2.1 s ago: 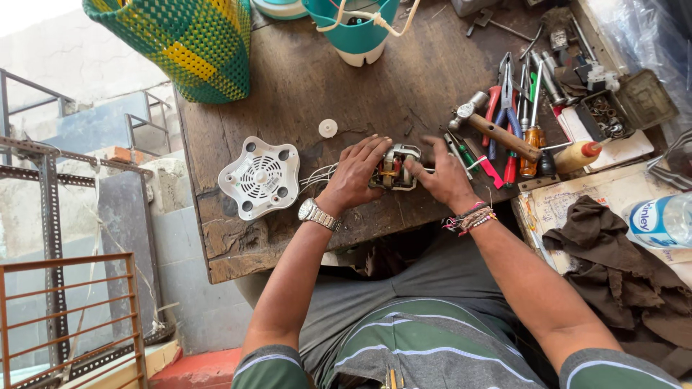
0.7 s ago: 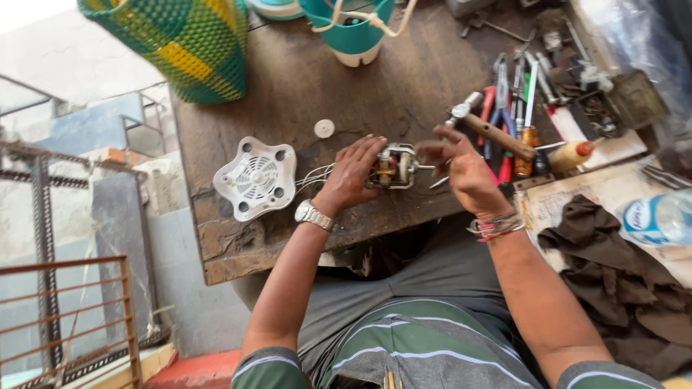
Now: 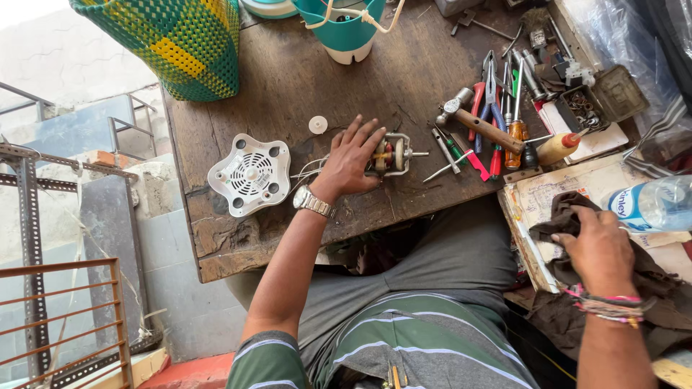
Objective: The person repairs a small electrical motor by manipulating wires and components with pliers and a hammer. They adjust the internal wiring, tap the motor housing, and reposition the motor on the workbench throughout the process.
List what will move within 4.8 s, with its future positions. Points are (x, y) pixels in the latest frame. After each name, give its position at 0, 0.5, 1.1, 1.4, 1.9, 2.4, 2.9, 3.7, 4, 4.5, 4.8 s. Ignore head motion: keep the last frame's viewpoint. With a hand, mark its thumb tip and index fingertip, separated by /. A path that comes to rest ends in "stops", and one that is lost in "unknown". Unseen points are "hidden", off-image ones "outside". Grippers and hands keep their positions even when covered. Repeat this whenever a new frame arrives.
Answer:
small electric motor with white wires: (387, 153) (389, 148) (379, 153) (393, 139) (400, 138) (386, 139) (393, 146) (393, 158) (387, 155) (381, 160) (382, 160)
left hand: (374, 179)/(383, 126) (379, 202)/(366, 182) (374, 196)/(371, 190) (373, 195)/(370, 190) (313, 203)/(315, 200) (393, 159)/(366, 143) (404, 147)/(366, 134) (394, 182)/(388, 135) (389, 173)/(369, 135) (387, 174)/(357, 145) (385, 178)/(357, 150)
right hand: (556, 238)/(578, 209) (565, 224)/(585, 201) (388, 176)/(375, 125) (388, 165)/(407, 120) (389, 162)/(419, 121) (390, 163)/(401, 126) (409, 173)/(415, 147) (438, 157)/(439, 146) (432, 179)/(430, 171) (411, 171)/(415, 161) (411, 170)/(414, 156)

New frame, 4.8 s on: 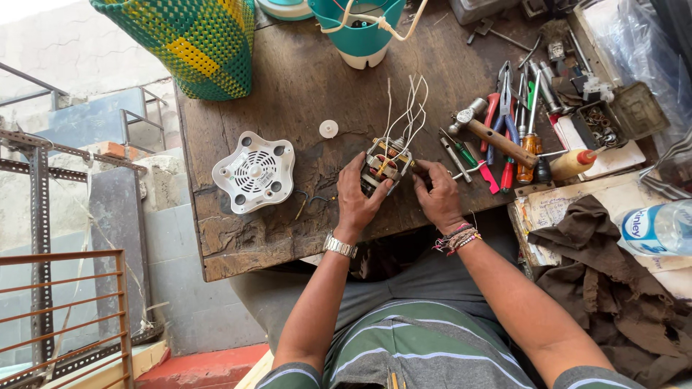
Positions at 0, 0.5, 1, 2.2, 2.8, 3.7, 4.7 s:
left hand: (389, 182)/(361, 154) (363, 200)/(355, 197) (366, 203)/(358, 197) (401, 170)/(352, 132) (385, 148)/(361, 138) (388, 163)/(369, 150) (390, 163)/(370, 150)
right hand: (415, 176)/(418, 162) (417, 175)/(419, 160) (414, 177)/(418, 161) (416, 174)/(419, 162) (404, 195)/(427, 160) (396, 191)/(417, 162) (397, 190)/(418, 164)

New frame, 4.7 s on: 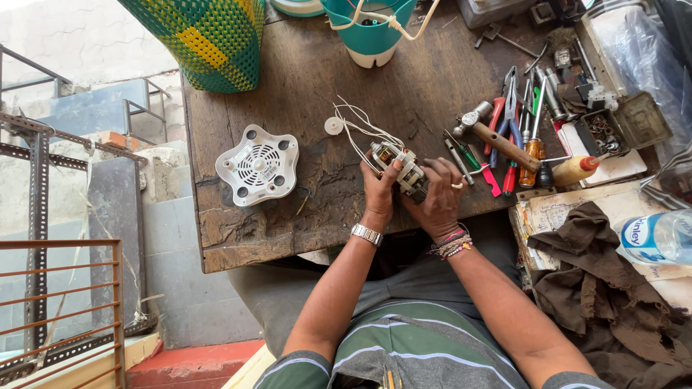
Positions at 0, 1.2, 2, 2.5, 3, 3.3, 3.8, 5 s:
left hand: (396, 163)/(375, 149) (394, 164)/(375, 149) (395, 164)/(376, 147) (398, 166)/(373, 148) (399, 168)/(375, 148) (399, 169)/(374, 149) (398, 168)/(372, 148) (398, 196)/(389, 133)
right hand: (401, 190)/(423, 164) (393, 192)/(423, 164) (399, 193)/(423, 166) (399, 194)/(424, 166) (399, 193)/(424, 164) (399, 195)/(423, 166) (398, 195)/(424, 166) (430, 191)/(421, 173)

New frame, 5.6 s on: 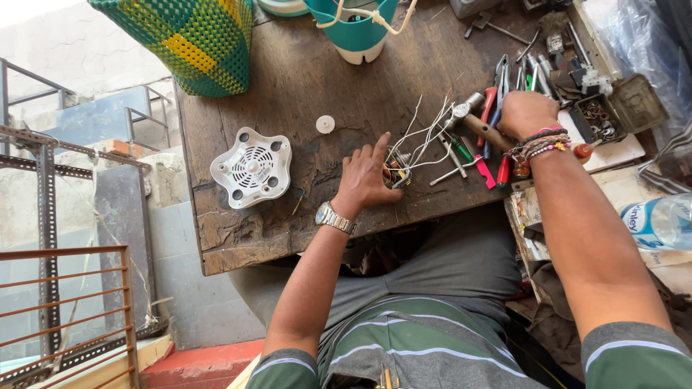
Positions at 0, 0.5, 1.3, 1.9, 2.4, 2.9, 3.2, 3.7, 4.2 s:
blue-handled long-nose pliers: (502, 92) (568, 13) (459, 50) (449, 53) stops
red-handled combination pliers: (489, 105) (489, 105) (489, 105) (498, 92) (491, 87) (512, 80) (439, 168) (435, 192) (434, 194)
right hand: (504, 128)/(514, 121) (565, 44)/(565, 57) (456, 65)/(475, 64) (481, 117)/(516, 81) (484, 98)/(510, 97) (548, 97)/(520, 72) (464, 218)/(441, 178) (446, 225)/(440, 215) (442, 229)/(437, 216)

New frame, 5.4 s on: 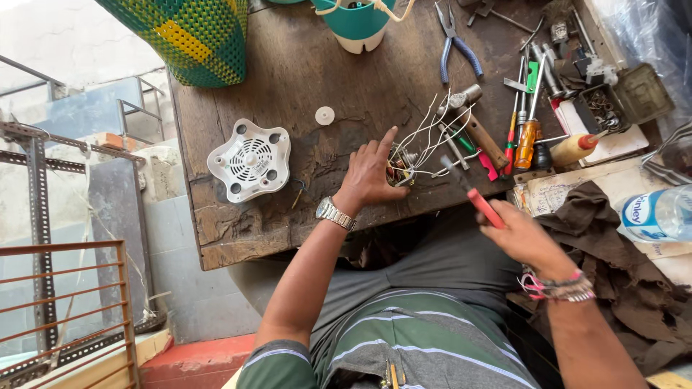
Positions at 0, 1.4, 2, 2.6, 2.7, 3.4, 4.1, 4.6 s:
small electric motor with white wires: (398, 168) (368, 165) (374, 164) stops
red-handled combination pliers: (471, 194) (457, 169) stops
small green-handled screwdriver: (464, 142) (483, 141) (445, 150) (442, 150) (444, 146) (422, 155) (442, 152) (442, 151)
left hand: (402, 192)/(392, 126) (354, 176)/(340, 152) (353, 163)/(349, 147) stops
right hand: (477, 229)/(478, 217) (493, 141)/(493, 138) (445, 154)/(445, 145) (441, 152)/(440, 145) (443, 147)/(444, 142) (411, 162)/(411, 151) (437, 158)/(438, 148) (433, 157)/(435, 147)

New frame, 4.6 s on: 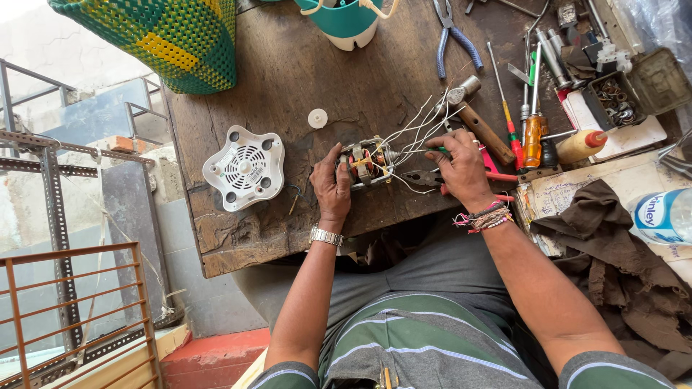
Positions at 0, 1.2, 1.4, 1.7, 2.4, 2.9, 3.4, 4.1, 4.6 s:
small green-handled screwdriver: (436, 149) (430, 149) (430, 149) (430, 148) (429, 148) (431, 146) (427, 150) (425, 151) (421, 152)
right hand: (428, 154)/(430, 144) (425, 153)/(427, 143) (425, 154)/(426, 144) (426, 153)/(427, 143) (426, 153)/(425, 143) (425, 153)/(427, 142) (427, 151)/(425, 144) (426, 149)/(425, 148) (414, 160)/(418, 147)

